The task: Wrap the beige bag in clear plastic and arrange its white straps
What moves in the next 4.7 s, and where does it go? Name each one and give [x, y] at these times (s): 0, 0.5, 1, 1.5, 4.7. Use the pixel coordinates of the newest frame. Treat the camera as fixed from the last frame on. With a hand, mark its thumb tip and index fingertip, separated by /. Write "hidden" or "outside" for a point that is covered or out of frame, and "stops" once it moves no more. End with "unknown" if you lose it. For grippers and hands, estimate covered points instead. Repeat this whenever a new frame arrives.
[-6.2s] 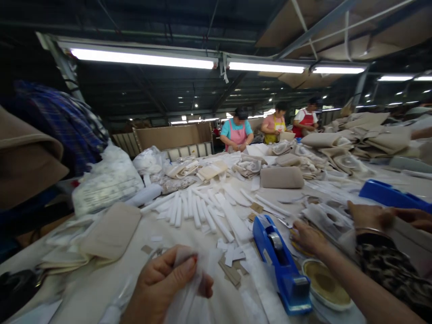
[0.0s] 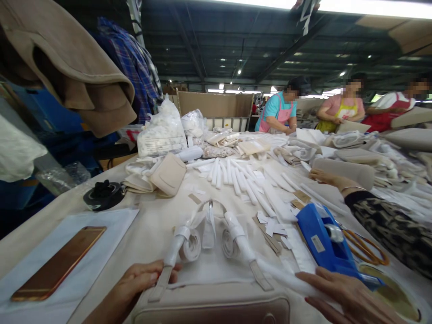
beige bag with wrapped straps: [213, 304] [214, 304] [217, 302] [217, 299] [215, 296]
white foam strip: hidden [273, 266] [216, 267] [205, 265] hidden
left hand: [157, 278]/[175, 283] [173, 279]/[186, 267] [177, 273]/[190, 264] [176, 280]/[181, 269] [170, 282]/[158, 268]

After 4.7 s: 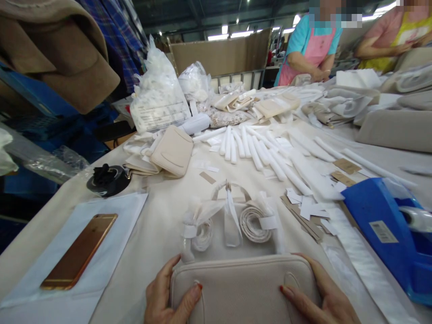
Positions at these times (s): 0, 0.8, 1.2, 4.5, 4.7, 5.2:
beige bag with wrapped straps: [243, 293] [237, 292] [250, 292] hidden [272, 262] [270, 249]
left hand: [189, 278]/[175, 258] [192, 247]/[179, 231] [200, 220]/[196, 210] unknown
right hand: [285, 279]/[287, 254] [251, 290]/[241, 265] [253, 293]/[241, 267] [425, 271]/[425, 281] [347, 227]/[341, 227] [317, 196]/[323, 198]

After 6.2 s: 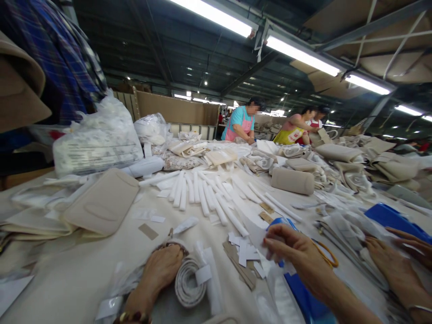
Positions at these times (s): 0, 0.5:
beige bag with wrapped straps: [216, 319] outside
clear plastic wrapping sheet: [258, 234] [252, 298]
left hand: [176, 251]/[177, 261] [182, 257]/[179, 260]
right hand: [263, 243]/[266, 244] [270, 308]/[256, 294]

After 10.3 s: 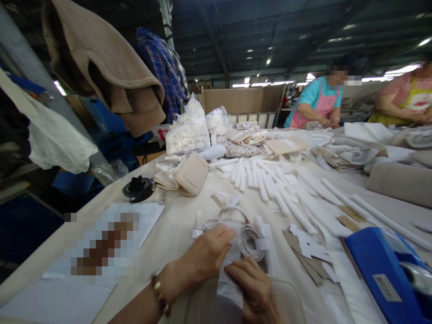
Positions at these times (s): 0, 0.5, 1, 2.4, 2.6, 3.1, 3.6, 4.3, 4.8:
beige bag with wrapped straps: [246, 304] outside outside outside outside [244, 318] outside [238, 318] [232, 316]
clear plastic wrapping sheet: [230, 277] [222, 319] [232, 319] outside [232, 323] [236, 318] [237, 322] [231, 292] [234, 297]
left hand: [226, 247]/[236, 239] [211, 287]/[231, 272] [222, 315]/[236, 299] outside outside/[247, 320] outside/[244, 305] outside/[243, 317] outside/[241, 315] outside/[243, 315]
right hand: [236, 284]/[223, 275] [242, 299]/[221, 288] outside/[228, 310] unknown

